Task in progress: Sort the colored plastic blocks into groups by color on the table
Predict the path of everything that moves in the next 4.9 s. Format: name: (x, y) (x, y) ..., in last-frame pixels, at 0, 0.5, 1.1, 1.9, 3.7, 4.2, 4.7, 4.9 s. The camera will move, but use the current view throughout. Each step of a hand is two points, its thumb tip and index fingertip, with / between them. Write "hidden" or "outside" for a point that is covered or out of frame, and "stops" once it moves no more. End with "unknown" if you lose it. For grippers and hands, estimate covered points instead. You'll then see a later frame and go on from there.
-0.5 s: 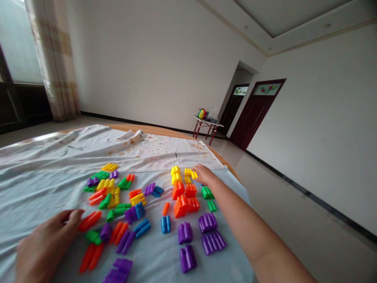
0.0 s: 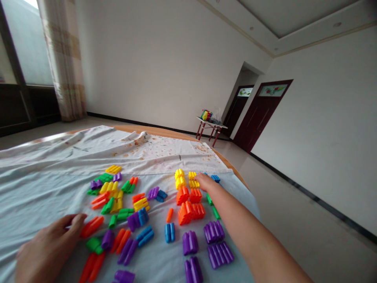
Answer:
purple three-tube block: (124, 277) (124, 277) (124, 277) (122, 264) (123, 270) (195, 263) (194, 267) (192, 265)
right hand: (198, 183)/(194, 182) (197, 179)/(191, 177) outside/(118, 259) (130, 279)/(114, 273) outside/(126, 256) outside/(201, 264) (198, 272)/(195, 255) (178, 243)/(165, 237)

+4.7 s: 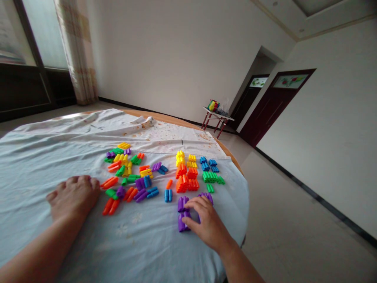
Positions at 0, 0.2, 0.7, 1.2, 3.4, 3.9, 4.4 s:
blue two-tube block: (168, 196) (168, 196) (164, 199) (140, 223) (216, 167) (215, 167) hidden
blue two-tube block: (152, 193) (152, 193) (152, 193) (135, 208) (132, 206) stops
right hand: (185, 219)/(184, 208) (172, 200)/(163, 194) (165, 192)/(164, 192) (145, 219)/(137, 215) (219, 168)/(218, 165) (216, 168)/(216, 166) (209, 167)/(207, 167)

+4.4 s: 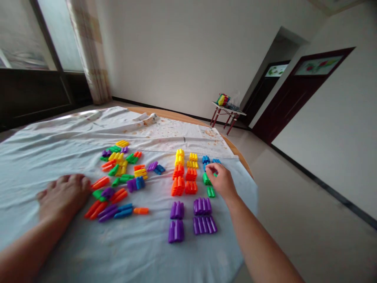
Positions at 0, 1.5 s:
blue two-tube block: (124, 211) (123, 232)
right hand: (208, 169)/(205, 169) (115, 252)/(117, 237)

